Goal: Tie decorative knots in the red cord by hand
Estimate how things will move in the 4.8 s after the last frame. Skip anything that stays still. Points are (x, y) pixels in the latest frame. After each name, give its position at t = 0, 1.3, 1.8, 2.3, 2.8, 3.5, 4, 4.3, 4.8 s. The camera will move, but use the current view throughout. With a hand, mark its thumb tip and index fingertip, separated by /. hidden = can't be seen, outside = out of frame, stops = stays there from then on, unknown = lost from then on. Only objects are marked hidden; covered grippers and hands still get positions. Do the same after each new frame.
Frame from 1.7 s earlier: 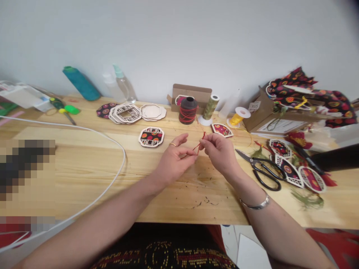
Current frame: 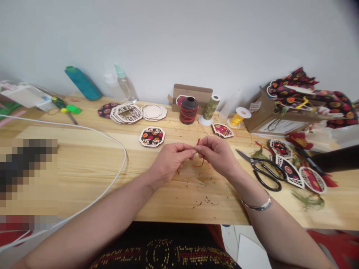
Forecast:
short red cord: (196, 149) (189, 144) (192, 146) (197, 147) (199, 147) (197, 146) (198, 146) (200, 144) (199, 147)
left hand: (197, 151)/(199, 151) (190, 144)/(189, 147) (193, 146)/(192, 145) (198, 149)/(198, 150) (200, 149)/(200, 150) (196, 148)/(197, 150) (194, 146)/(194, 146) (195, 150)/(197, 152) (199, 159)/(200, 160)
right hand: (195, 146)/(198, 150) (192, 157)/(191, 161) (195, 143)/(196, 140) (195, 144)/(199, 148) (197, 142)/(203, 148) (195, 145)/(199, 149) (200, 143)/(202, 148) (204, 140)/(204, 145) (199, 141)/(202, 146)

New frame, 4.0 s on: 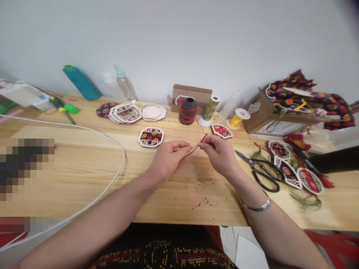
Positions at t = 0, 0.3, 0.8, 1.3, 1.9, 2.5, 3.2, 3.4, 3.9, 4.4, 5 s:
short red cord: (197, 146) (199, 145) (198, 148) (197, 148) (200, 151) (200, 158) (197, 156) (197, 156) (198, 159) stops
left hand: (193, 147)/(194, 147) (195, 151)/(196, 153) (199, 159)/(200, 161) (195, 151)/(198, 147) (198, 154)/(198, 157) (197, 154)/(197, 155) (197, 152)/(197, 154) (199, 153)/(198, 157) (201, 158)/(199, 161) (200, 161)/(199, 164) (199, 158)/(200, 160)
right hand: (199, 144)/(201, 149) (203, 141)/(203, 146) (198, 142)/(202, 147) (195, 147)/(200, 153) (196, 150)/(201, 156) (197, 150)/(197, 154) (197, 149)/(198, 152) (198, 150)/(200, 155) (199, 154)/(201, 159) (200, 159)/(201, 162) (199, 153)/(200, 158)

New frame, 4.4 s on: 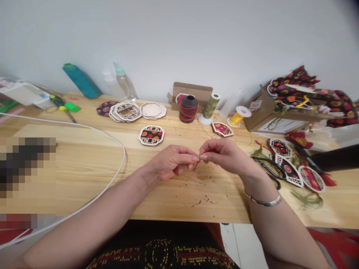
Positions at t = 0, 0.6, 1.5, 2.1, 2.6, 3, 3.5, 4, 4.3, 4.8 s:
short red cord: (199, 158) (200, 157) (189, 143) (193, 151) (197, 149) (198, 147) (198, 148) (196, 146) (194, 148) (199, 145)
left hand: (200, 159)/(199, 162) (199, 156)/(200, 158) (189, 142)/(186, 146) (195, 147)/(196, 149) (198, 149)/(198, 152) (199, 149)/(199, 149) (198, 150)/(199, 149) (197, 149)/(198, 150) (195, 148)/(195, 154) (195, 146)/(196, 147)
right hand: (200, 156)/(201, 160) (200, 151)/(200, 156) (189, 166)/(187, 170) (192, 145)/(194, 146) (196, 143)/(200, 149) (197, 142)/(201, 149) (197, 141)/(200, 148) (193, 144)/(196, 152) (192, 145)/(196, 151) (200, 140)/(203, 147)

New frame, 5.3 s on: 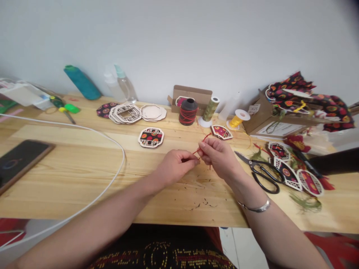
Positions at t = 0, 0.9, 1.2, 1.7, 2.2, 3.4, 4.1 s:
left hand: (199, 162)/(200, 166) (196, 152)/(198, 152) (196, 151)/(197, 154) (195, 153)/(197, 154) (191, 146)/(192, 148) (194, 149)/(196, 150) (198, 149)/(199, 152)
right hand: (199, 142)/(203, 150) (193, 146)/(198, 153) (193, 147)/(198, 153) (193, 147)/(197, 153) (198, 149)/(198, 155) (192, 147)/(194, 148) (197, 145)/(197, 150)

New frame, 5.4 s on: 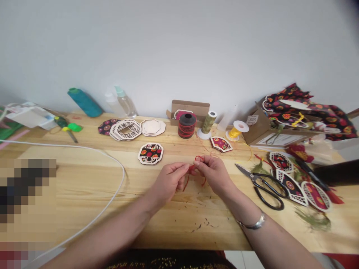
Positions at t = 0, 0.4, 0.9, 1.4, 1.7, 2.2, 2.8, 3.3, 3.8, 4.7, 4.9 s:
short red cord: (192, 167) (192, 166) (194, 164) (194, 162) (192, 165) (195, 170) (206, 168) (194, 158) (194, 162) stops
left hand: (191, 163)/(195, 173) (192, 166)/(193, 170) (192, 165)/(193, 171) (189, 165)/(192, 169) (186, 163)/(188, 170) (187, 161)/(191, 159) (197, 175)/(197, 180) (196, 175)/(196, 177) (193, 158)/(198, 158) (194, 164)/(193, 166) (194, 165)/(194, 166)
right hand: (192, 162)/(194, 167) (194, 161)/(194, 165) (196, 158)/(196, 162) (196, 155)/(199, 161) (196, 158)/(197, 165) (199, 165)/(201, 174) (207, 162)/(208, 170) (194, 152)/(198, 159) (193, 155)/(196, 162) (189, 159)/(193, 163) (190, 161)/(194, 164)

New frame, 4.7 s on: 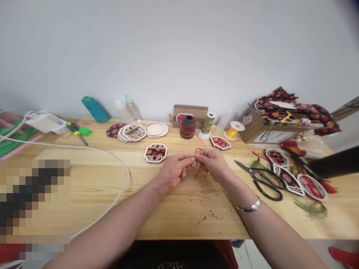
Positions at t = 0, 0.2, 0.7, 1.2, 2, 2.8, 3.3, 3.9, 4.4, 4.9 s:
left hand: (197, 159)/(196, 161) (196, 160)/(197, 162) (196, 162)/(197, 163) (192, 157)/(193, 159) (193, 157)/(192, 159) (201, 162)/(200, 164) (201, 162)/(201, 164) (199, 161)/(199, 165) (200, 165)/(202, 169) (195, 162)/(195, 158)
right hand: (192, 154)/(196, 159) (193, 156)/(197, 160) (193, 158)/(196, 162) (198, 157)/(197, 165) (197, 158)/(196, 158) (198, 156)/(200, 162) (198, 156)/(201, 162) (196, 158)/(199, 163) (202, 154)/(203, 160) (199, 156)/(204, 162)

